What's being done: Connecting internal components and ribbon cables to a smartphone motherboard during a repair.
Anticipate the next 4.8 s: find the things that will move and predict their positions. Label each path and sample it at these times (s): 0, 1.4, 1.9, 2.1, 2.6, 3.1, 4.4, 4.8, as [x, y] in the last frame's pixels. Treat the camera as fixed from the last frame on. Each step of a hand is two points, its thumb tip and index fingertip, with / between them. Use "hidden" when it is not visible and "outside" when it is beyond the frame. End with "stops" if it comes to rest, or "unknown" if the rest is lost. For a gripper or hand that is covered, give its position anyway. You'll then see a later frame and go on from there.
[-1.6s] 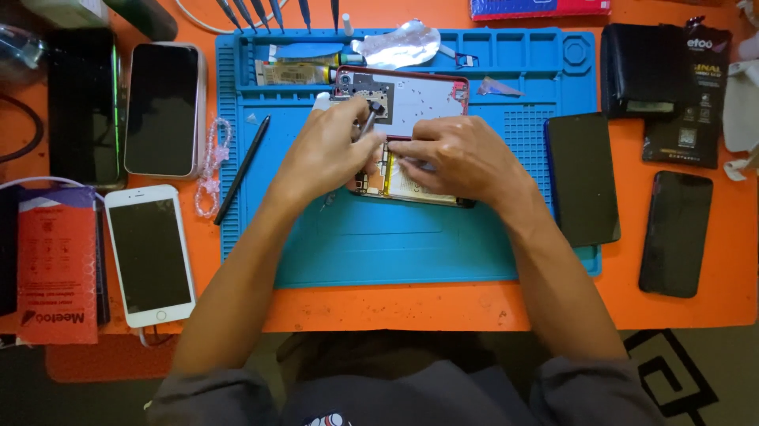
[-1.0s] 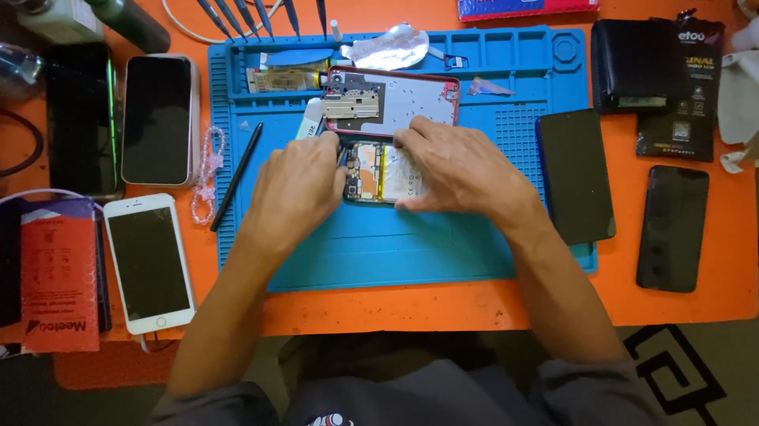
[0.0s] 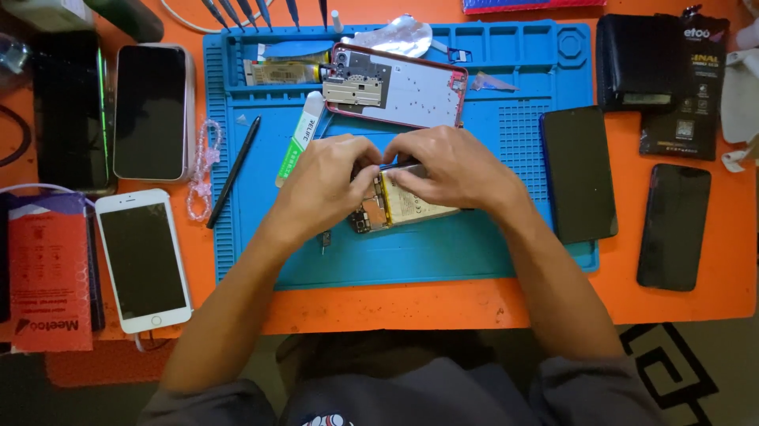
opened smartphone with exposed battery: [407, 196] [407, 185] [406, 184] [406, 184] [404, 186] [408, 179] stops
precision screwdriver: [326, 220] [326, 220] [326, 220] [326, 220] [326, 220] [326, 220] [330, 78] [350, 60]
metal motherboard shield plate: [352, 90] [352, 90] [352, 90] [352, 90] [352, 90] [352, 90] [352, 90] [364, 102]
left hand: [372, 165]/[379, 167] [375, 166]/[385, 164] [375, 166]/[388, 160] [375, 165]/[387, 160] [373, 169]/[389, 162] [337, 134]/[334, 131] [324, 93]/[333, 73] [356, 94]/[337, 69]
right hand: [389, 173]/[389, 165] [392, 159]/[393, 160] [392, 156]/[393, 158] [390, 157]/[393, 157] [380, 167]/[399, 164] [388, 162]/[396, 154] [390, 139]/[397, 135] [397, 130]/[401, 128]

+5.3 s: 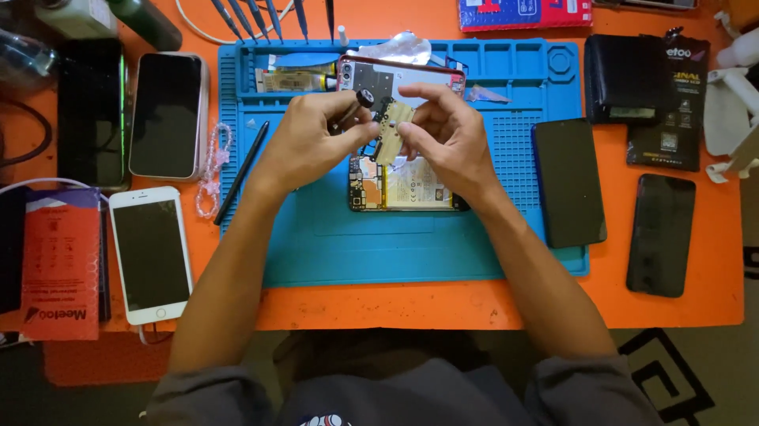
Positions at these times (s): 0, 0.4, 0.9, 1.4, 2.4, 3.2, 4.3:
opened smartphone with exposed battery: [408, 183] [408, 183] [407, 184] [405, 182] [406, 171] stops
precision screwdriver: [346, 116] [334, 135] [343, 146] [344, 142] [347, 128] [359, 166] [351, 139]
metal motherboard shield plate: [389, 130] [366, 172] [367, 182] [365, 181] [366, 170] stops
left hand: [377, 119]/[361, 138] [342, 160]/[355, 146] [354, 173]/[360, 154] [356, 180]/[355, 147] [354, 173]/[355, 138] [355, 185]/[339, 169] [347, 186]/[359, 136]
right hand: [402, 127]/[401, 87] [387, 161]/[383, 130] [388, 217]/[394, 154] [372, 209]/[383, 162] [382, 200]/[378, 144] [374, 188]/[376, 151] [368, 189]/[377, 152]

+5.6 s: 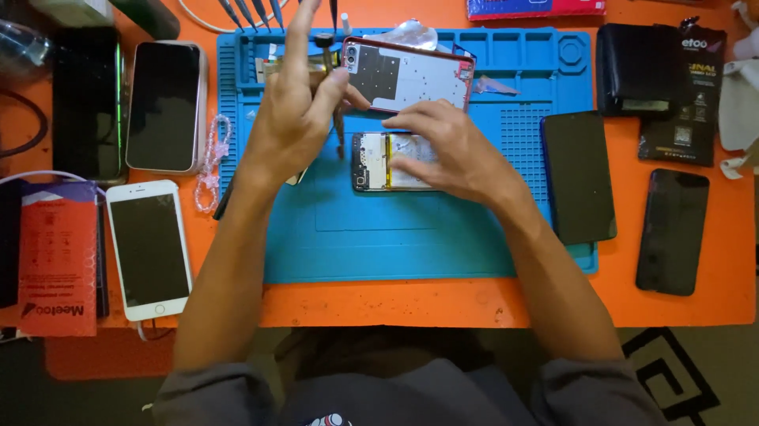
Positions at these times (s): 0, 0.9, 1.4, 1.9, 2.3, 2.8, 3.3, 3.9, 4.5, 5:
precision screwdriver: [332, 95] [360, 71] [333, 82] [341, 90] [344, 87] [350, 86] [355, 97] hidden hidden hidden
left hand: [344, 69]/outside [382, 80]/[346, 48] [353, 81]/[311, 43] [360, 93]/[321, 52] [367, 91]/[323, 47] [378, 96]/[335, 47] [375, 108]/[358, 58] [386, 119]/[389, 96] [394, 109]/[370, 95] [387, 109]/[382, 98]
right hand: [390, 166]/[385, 121] [460, 92]/[463, 96] [409, 130]/[414, 116] [392, 139]/[395, 134] [394, 136]/[400, 133] [396, 132]/[398, 126] [396, 140]/[402, 131] [420, 117]/[416, 113] [436, 95]/[441, 90] [417, 115]/[431, 95]

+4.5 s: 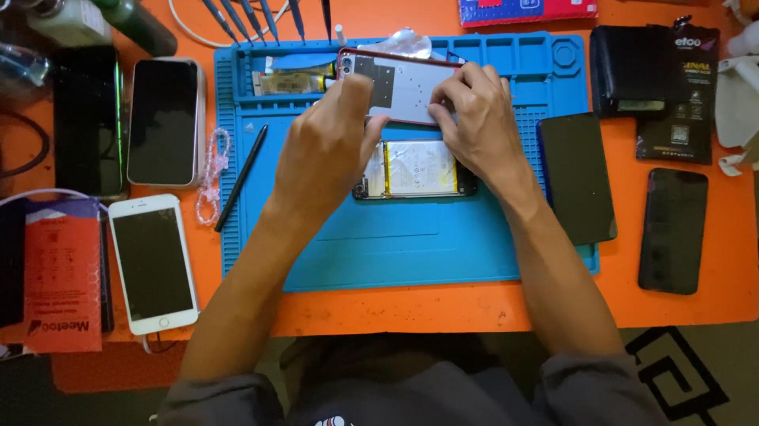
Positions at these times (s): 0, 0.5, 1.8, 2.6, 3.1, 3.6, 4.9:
precision screwdriver: hidden hidden [353, 94] [354, 125] [364, 131] hidden hidden
left hand: [389, 118]/[365, 106] [382, 119]/[377, 109] [368, 91]/[328, 76] [379, 131]/[360, 103] [384, 142]/[375, 117] [388, 144]/[382, 130] [389, 151]/[391, 143]
right hand: [431, 102]/[436, 98] [413, 124]/[425, 104] [419, 111]/[432, 85] [449, 88]/[451, 76] [464, 88]/[462, 85] [454, 105]/[457, 100] [405, 141]/[404, 128]

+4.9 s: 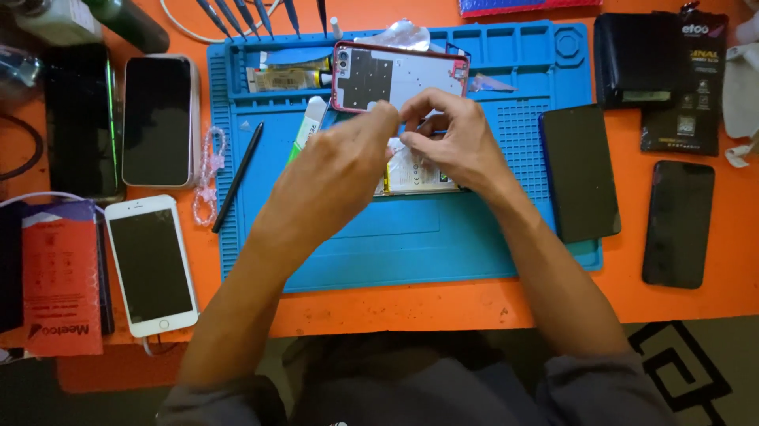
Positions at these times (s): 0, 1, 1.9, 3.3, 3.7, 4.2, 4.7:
precision screwdriver: hidden hidden [353, 100] [348, 96] [333, 93] [313, 102] [311, 106]
left hand: [388, 147]/[389, 139] [395, 171]/[393, 146] [376, 104]/[329, 81] [369, 96]/[318, 76] [353, 86]/[300, 57] [335, 93]/[294, 69] [332, 95]/[294, 68]
right hand: [404, 137]/[402, 123] [402, 124]/[400, 127] [412, 124]/[418, 96] [418, 116]/[423, 97] [403, 134]/[407, 107] [388, 146]/[381, 134] [385, 155]/[377, 137]

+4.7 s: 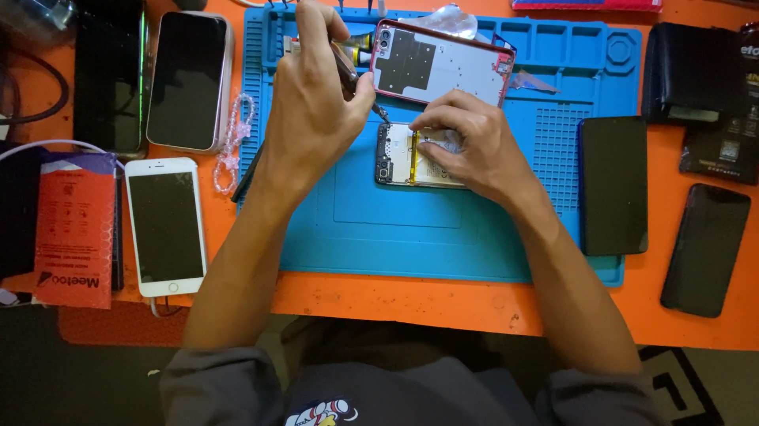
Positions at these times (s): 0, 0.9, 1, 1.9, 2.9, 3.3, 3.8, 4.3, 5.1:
precision screwdriver: [353, 82] [357, 80] [364, 83] [371, 80] [362, 79] [368, 86] [365, 81] [380, 73] [378, 72]
left hand: [375, 73]/[343, 39] [382, 72]/[350, 42] [384, 77]/[359, 49] [390, 78]/[356, 41] [383, 84]/[365, 48] [389, 90]/[373, 55] [389, 72]/[353, 35] [406, 68]/[361, 40] [404, 65]/[355, 35]
right hand: [418, 143]/[412, 123] [418, 143]/[412, 122] [417, 144]/[412, 123] [417, 134]/[415, 126] [416, 137]/[415, 124] [417, 136]/[414, 122] [413, 137]/[411, 122] [433, 119]/[431, 114] [432, 117]/[432, 113]

